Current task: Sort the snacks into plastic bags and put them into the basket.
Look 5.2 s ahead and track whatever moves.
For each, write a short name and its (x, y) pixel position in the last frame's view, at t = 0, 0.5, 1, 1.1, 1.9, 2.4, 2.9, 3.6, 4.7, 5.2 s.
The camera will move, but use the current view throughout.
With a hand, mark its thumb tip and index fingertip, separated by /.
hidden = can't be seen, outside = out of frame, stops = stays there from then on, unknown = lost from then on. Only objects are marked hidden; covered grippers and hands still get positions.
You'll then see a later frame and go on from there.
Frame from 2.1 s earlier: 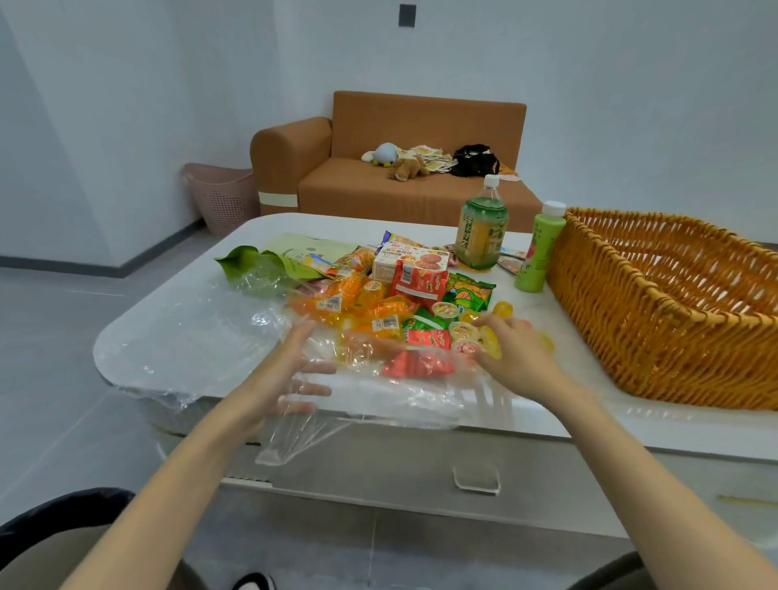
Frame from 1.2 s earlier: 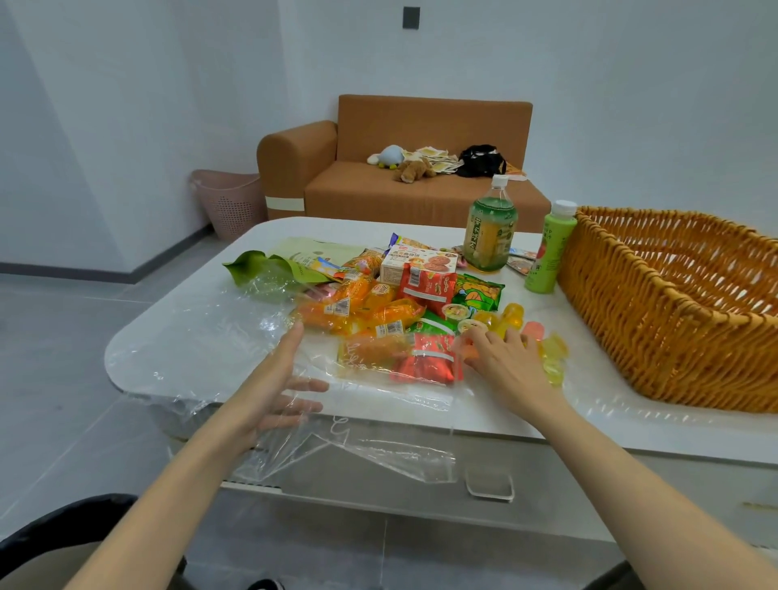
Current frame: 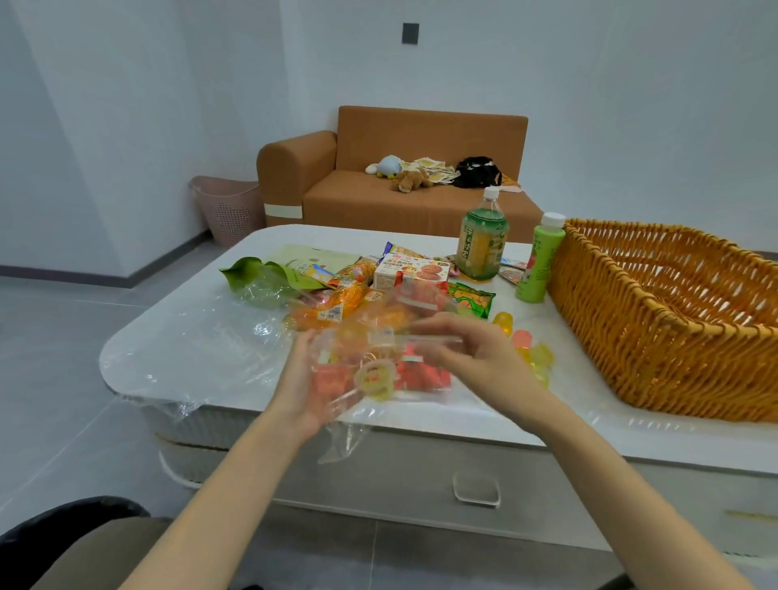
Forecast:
clear plastic zip bag: (377, 365) (377, 355) (382, 364) (384, 365) (386, 385) (395, 393) (391, 387) (387, 344) (387, 298) (364, 295)
pink and green jelly cups: (355, 381) (341, 379) (349, 387) (347, 387) (354, 398) (368, 404) (370, 405) (354, 379) (347, 364) (308, 370)
orange and green jelly cups: (532, 370) (512, 373) (513, 343) (513, 318) (468, 367) (472, 353) (437, 360) (400, 350) (324, 319) (298, 327)
left hand: (329, 329)/(357, 340) (310, 331)/(329, 334) (320, 337)/(343, 336) (316, 336)/(340, 334) (329, 358)/(346, 371) (338, 358)/(363, 364) (333, 354)/(361, 359) (322, 345)/(344, 323) (340, 307)/(370, 314) (294, 293)/(328, 312)
right hand: (416, 344)/(404, 328) (494, 382)/(507, 359) (491, 345)/(508, 330) (494, 315)/(501, 304) (451, 383)/(436, 349) (455, 357)/(455, 332) (421, 361)/(419, 344) (427, 321)/(435, 315) (464, 279)/(465, 298) (473, 323)/(473, 314)

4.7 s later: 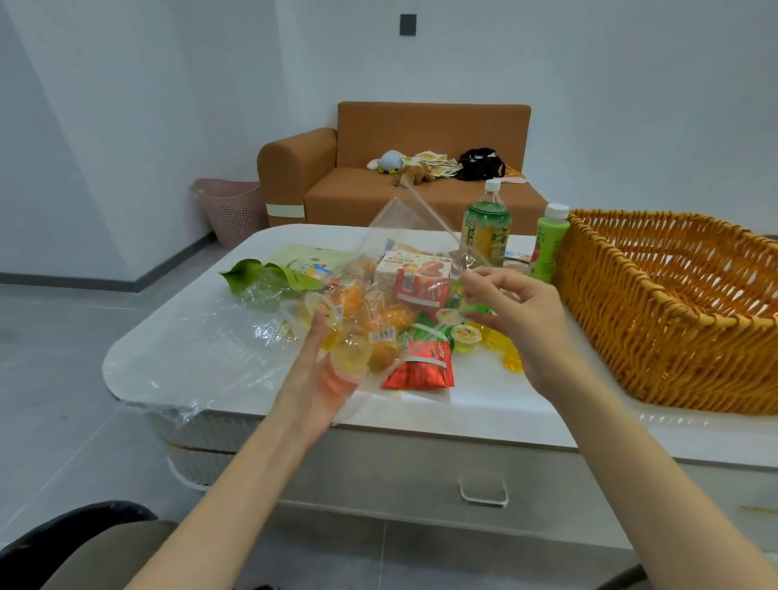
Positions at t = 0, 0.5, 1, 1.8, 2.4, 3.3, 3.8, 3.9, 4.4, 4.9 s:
clear plastic zip bag: (383, 298) (361, 296) (365, 317) (382, 338) (390, 350) (421, 369) (383, 310) (372, 311) (361, 306) (369, 334)
pink and green jelly cups: (344, 367) (306, 373) (311, 373) (336, 390) (337, 394) (388, 420) (338, 383) (329, 382) (318, 373) (331, 390)
orange and green jelly cups: (319, 322) (295, 332) (304, 329) (326, 335) (328, 335) hidden hidden hidden hidden hidden
yellow and orange jelly cups: (472, 336) (472, 336) (472, 333) (515, 357) (525, 332) (418, 392) (370, 349) (362, 348) (351, 342) (370, 367)
yellow and green jelly cups: hidden hidden hidden (482, 331) (482, 331) (482, 331) (482, 331) (482, 331) (475, 332) (516, 286)
left hand: (334, 310)/(368, 314) (290, 296)/(325, 313) (312, 297)/(331, 315) (344, 310)/(352, 324) (352, 316)/(350, 322) (380, 326)/(409, 353) (305, 304)/(343, 314) (293, 304)/(331, 314) (282, 297)/(318, 313) (315, 302)/(345, 321)
right hand: (462, 277)/(463, 297) (475, 321)/(475, 311) (460, 349)/(459, 328) (500, 372)/(503, 359) (494, 330)/(488, 324) (431, 353)/(416, 315) (512, 258)/(505, 246) (504, 278)/(499, 269) (471, 338)/(470, 316) (508, 276)/(513, 265)

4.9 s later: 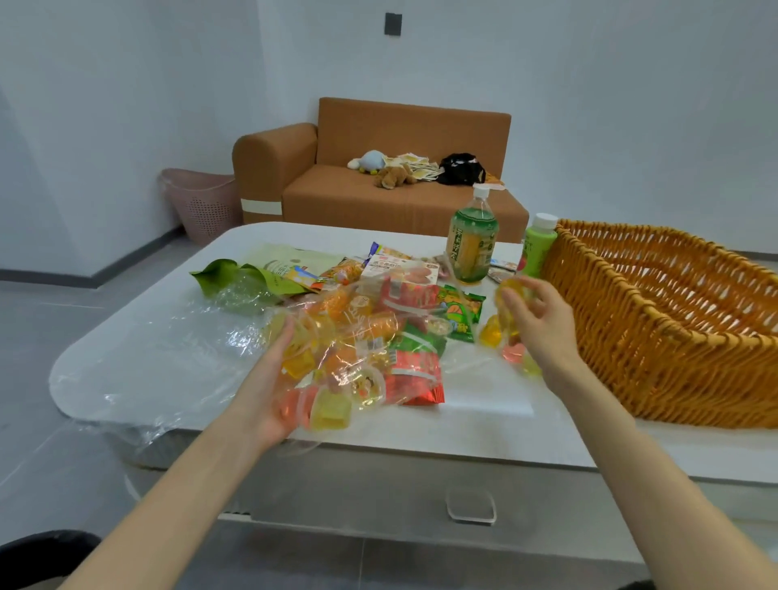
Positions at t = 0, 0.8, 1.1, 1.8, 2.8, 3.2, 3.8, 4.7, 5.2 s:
clear plastic zip bag: (359, 347) (409, 392) (407, 365) (367, 332) (393, 379) (401, 380) (405, 378) (392, 330) (415, 302)
pink and green jelly cups: (316, 408) (359, 443) (372, 434) (319, 408) (342, 438) (352, 435) (358, 433) (354, 400) hidden
yellow and orange jelly cups: (361, 384) (407, 426) (416, 408) (359, 377) (390, 418) (399, 413) (408, 413) (395, 368) hidden
yellow and green jelly cups: (513, 299) (448, 345) (383, 383) (327, 363) hidden hidden hidden hidden hidden
pink, green and orange jelly cups: (521, 358) hidden hidden (515, 354) (506, 363) (511, 338) (458, 355) (385, 322) (407, 315)
left hand: (301, 312)/(332, 331) (353, 338)/(389, 359) (346, 332)/(388, 353) (285, 317)/(331, 330) (326, 338)/(360, 354) (337, 334)/(373, 350) (341, 334)/(383, 353) (298, 318)/(355, 327) (363, 319)/(398, 326)
right hand: (504, 288)/(508, 277) (433, 334)/(416, 319) (436, 309)/(416, 287) (493, 354)/(510, 334) (482, 351)/(473, 346) (485, 314)/(478, 310) (442, 324)/(430, 323) (485, 275)/(498, 258) (486, 281)/(468, 271)

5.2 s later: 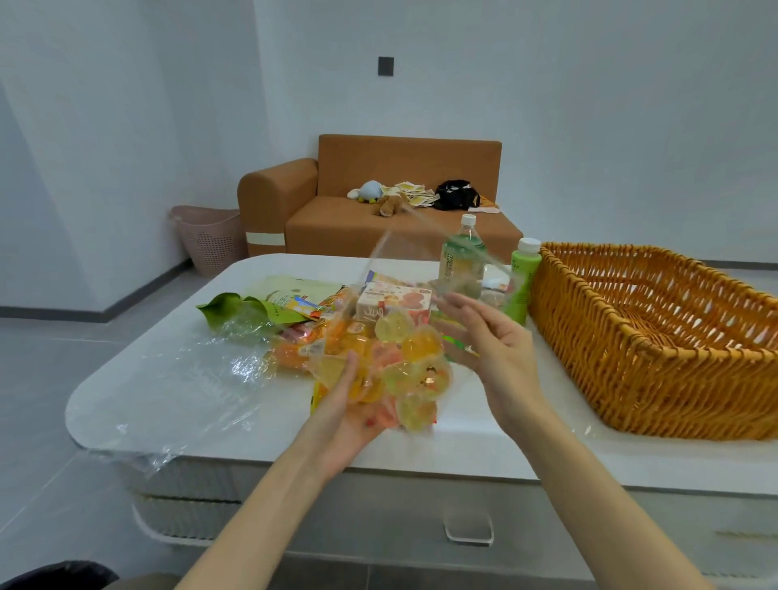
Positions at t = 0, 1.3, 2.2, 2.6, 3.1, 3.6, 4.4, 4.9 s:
clear plastic zip bag: (401, 328) (358, 388) (401, 378) (398, 378) (398, 376) stops
orange jelly cups: (482, 351) (482, 351) (476, 353) (480, 363) (468, 273) (417, 271) (405, 326) (386, 368)
left hand: (353, 346)/(388, 351) (360, 386)/(345, 372) (393, 359)/(380, 361) (387, 356)/(376, 358) (388, 370)/(371, 361) (390, 396)/(368, 371) (398, 397)/(377, 359) (399, 396)/(371, 357)
right hand: (464, 307)/(448, 298) (394, 395)/(374, 387) (460, 359)/(462, 334) (464, 361)/(477, 353) (472, 235)/(463, 250) (379, 272)/(397, 266) (371, 334)/(383, 304) (380, 304)/(390, 329)

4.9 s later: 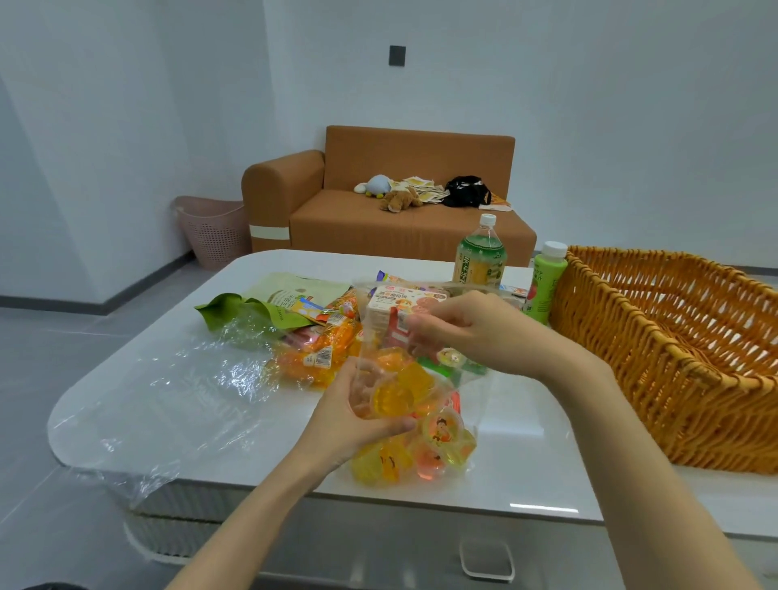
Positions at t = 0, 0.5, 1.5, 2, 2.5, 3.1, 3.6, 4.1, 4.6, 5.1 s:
clear plastic zip bag: (416, 395) (408, 413) (349, 392) (416, 398) (444, 403) (439, 410) (445, 412) (457, 383) (441, 399) (436, 407)
orange jelly cups: (404, 389) (395, 406) hidden hidden hidden hidden hidden hidden hidden hidden
pale green jelly cup: (451, 358) (451, 356) (451, 353) (485, 286) (481, 306) (452, 377) (465, 386) hidden hidden hidden
left hand: (417, 422)/(385, 375) (414, 404)/(397, 355) (355, 394)/(344, 353) (426, 409)/(404, 356) (455, 427)/(423, 352) (453, 425)/(433, 361) (451, 412)/(432, 370) (422, 370)/(417, 336) (392, 342)/(400, 343) (376, 340)/(385, 354)
right hand: (401, 319)/(409, 346) (393, 329)/(389, 335) (439, 357)/(447, 345) (495, 274)/(489, 261) (461, 310)/(457, 279) (448, 322)/(449, 361) (455, 361)/(483, 310) (479, 333)/(483, 341) (491, 368)/(473, 365) (499, 360)/(503, 369)

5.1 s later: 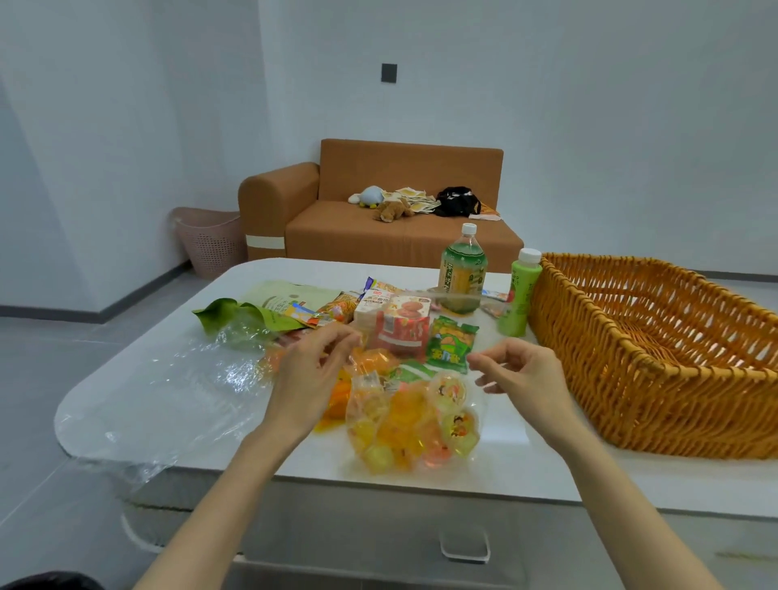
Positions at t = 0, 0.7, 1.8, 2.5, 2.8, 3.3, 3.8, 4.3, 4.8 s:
clear plastic zip bag: (411, 395) (420, 380) (408, 400) (396, 404) (397, 404) (392, 397) (397, 399) (406, 411) (404, 415)
left hand: (357, 335)/(364, 347) (349, 348)/(358, 344) (344, 346)/(366, 345) (335, 345)/(356, 347) (332, 345)/(353, 348) (319, 347)/(341, 348) (351, 342)/(352, 337) (339, 355)/(357, 338) (317, 360)/(347, 366)
right hand: (468, 354)/(473, 362) (470, 360)/(483, 378) (466, 335)/(458, 335) (443, 362)/(439, 364) (444, 356)/(459, 347) (451, 385)/(453, 392) (442, 346)/(447, 344) (474, 360)/(466, 356) (496, 368)/(483, 381)

